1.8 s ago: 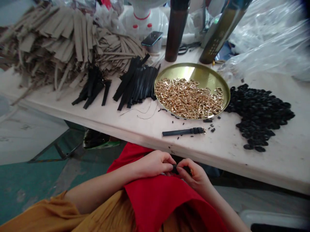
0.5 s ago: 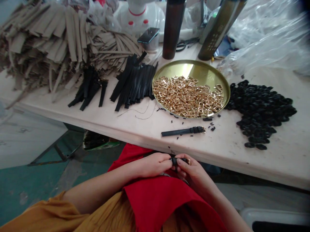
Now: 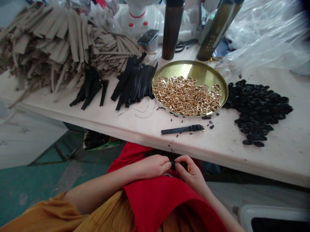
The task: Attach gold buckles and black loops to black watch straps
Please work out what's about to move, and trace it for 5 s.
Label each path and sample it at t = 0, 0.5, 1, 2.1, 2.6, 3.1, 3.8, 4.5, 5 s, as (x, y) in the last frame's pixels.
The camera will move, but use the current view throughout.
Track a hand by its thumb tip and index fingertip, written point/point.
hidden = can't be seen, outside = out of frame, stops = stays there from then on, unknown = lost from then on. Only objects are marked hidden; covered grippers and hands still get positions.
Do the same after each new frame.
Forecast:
black watch strap with gold buckle: (173, 165) (175, 173) (176, 173) (172, 163) (175, 158) (189, 156) (194, 147) (194, 149) (192, 151)
left hand: (171, 164)/(166, 172) (171, 175)/(167, 183) (173, 176)/(170, 181) (168, 168)/(172, 169) (175, 163)/(174, 163) (182, 154)/(178, 151) (190, 148)/(185, 153) (192, 152)/(184, 158) (189, 155)/(186, 160)
right hand: (176, 164)/(177, 163) (178, 174)/(178, 172) (178, 171)/(178, 169) (176, 167)/(180, 163) (180, 163)/(181, 168) (193, 158)/(193, 156) (200, 148)/(198, 146) (198, 151)/(198, 147) (199, 150)/(196, 147)

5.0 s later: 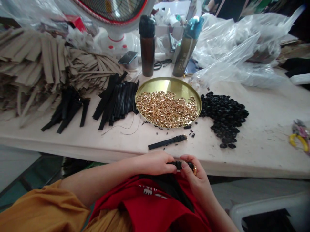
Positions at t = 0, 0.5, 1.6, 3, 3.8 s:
black watch strap with gold buckle: (178, 165) (177, 171) (175, 172) (175, 176) (171, 185)
left hand: (175, 170)/(174, 175) (176, 172)/(166, 183) (171, 175)/(167, 179) (172, 181)/(168, 186) (171, 191)/(169, 204)
right hand: (183, 163)/(181, 159) (181, 171)/(177, 164) (178, 174)/(179, 176) (180, 173)/(180, 177) (174, 188)/(169, 181)

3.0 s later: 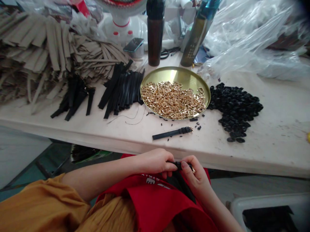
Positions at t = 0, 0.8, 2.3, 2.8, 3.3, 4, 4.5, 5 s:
black watch strap with gold buckle: (178, 166) (174, 173) (170, 133) stops
black watch strap: hidden hidden hidden (139, 81) (184, 153) (187, 149) (176, 163) (183, 151)
small black loop: hidden hidden hidden hidden hidden hidden (214, 144) (208, 143)
left hand: (175, 169)/(171, 174) (173, 179)/(171, 190) (134, 94)/(130, 94) (134, 101)/(134, 102) (176, 159)/(181, 159) (190, 153)/(198, 150) (184, 162)/(192, 159) (184, 155)/(188, 156)
right hand: (183, 163)/(182, 166) (176, 176)/(171, 170) unknown

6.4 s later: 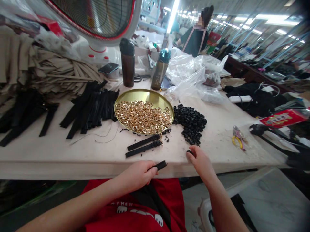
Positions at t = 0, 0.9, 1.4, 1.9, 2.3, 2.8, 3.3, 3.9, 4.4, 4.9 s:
black watch strap: (154, 168) (152, 160) (131, 136) (128, 134) (136, 143) (142, 145) (142, 149) (143, 155) (141, 158) (142, 158)
small black loop: (189, 152) (155, 159) hidden hidden hidden hidden hidden hidden hidden hidden
gold buckle: hidden hidden hidden (152, 129) (143, 148) (149, 147) (155, 139) (144, 154) (139, 157) (140, 157)
left hand: (156, 170)/(155, 179) (148, 162)/(152, 150) (130, 139)/(132, 143) (133, 135)/(133, 137) (142, 147)/(143, 147) (149, 151)/(147, 152) (140, 152)/(142, 156) (142, 161)/(144, 160) (142, 161)/(139, 167) (143, 162)/(140, 166)
right hand: (188, 153)/(188, 151) (155, 160)/(155, 158) (148, 124)/(146, 123) (151, 125)/(153, 127) (144, 150)/(144, 149) (147, 152)/(147, 149) (156, 144)/(157, 143) (147, 156)/(147, 151) (145, 161)/(143, 158) (144, 161)/(145, 154)

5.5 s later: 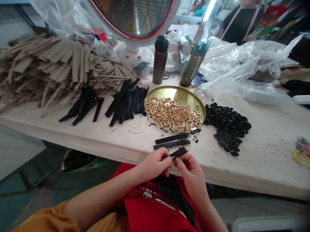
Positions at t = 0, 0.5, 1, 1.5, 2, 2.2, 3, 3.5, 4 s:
black watch strap: (174, 155) (176, 161) (183, 153) (185, 148) (180, 160) (178, 161) (182, 158) (178, 164) (176, 173)
gold buckle: (171, 155) (175, 157) hidden hidden hidden hidden (179, 157) (190, 163) (193, 172)
small black loop: hidden hidden hidden (209, 143) (192, 161) (190, 161) (184, 158) hidden hidden
left hand: (173, 159)/(171, 163) (175, 163)/(171, 167) (186, 153)/(185, 157) (188, 150)/(185, 156) (178, 161)/(179, 167) (178, 163)/(177, 169) (178, 158)/(175, 154) (177, 167)/(176, 165) (176, 181)/(177, 172)
right hand: (176, 159)/(177, 160) (177, 163)/(177, 163) (210, 150)/(206, 148) (213, 143)/(208, 146) (196, 160)/(194, 162) (194, 160)/(191, 160) (190, 156)/(186, 156) (186, 165)/(182, 162) (182, 170)/(183, 168)

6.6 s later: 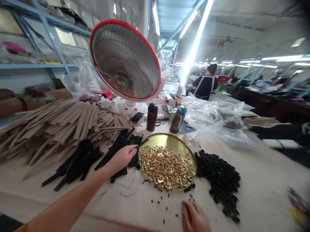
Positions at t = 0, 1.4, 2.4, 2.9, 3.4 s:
black watch strap: hidden (182, 227) (162, 225) (170, 215) (172, 210)
small black loop: hidden hidden (194, 195) (183, 204) (175, 208)
left hand: (137, 150)/(140, 149) (184, 197)/(185, 202) (172, 208)/(179, 204) (169, 220)/(173, 230) (171, 210)/(173, 212)
right hand: (183, 208)/(182, 204) outside (194, 191)/(194, 198) (186, 205)/(187, 205) (174, 214)/(172, 210)

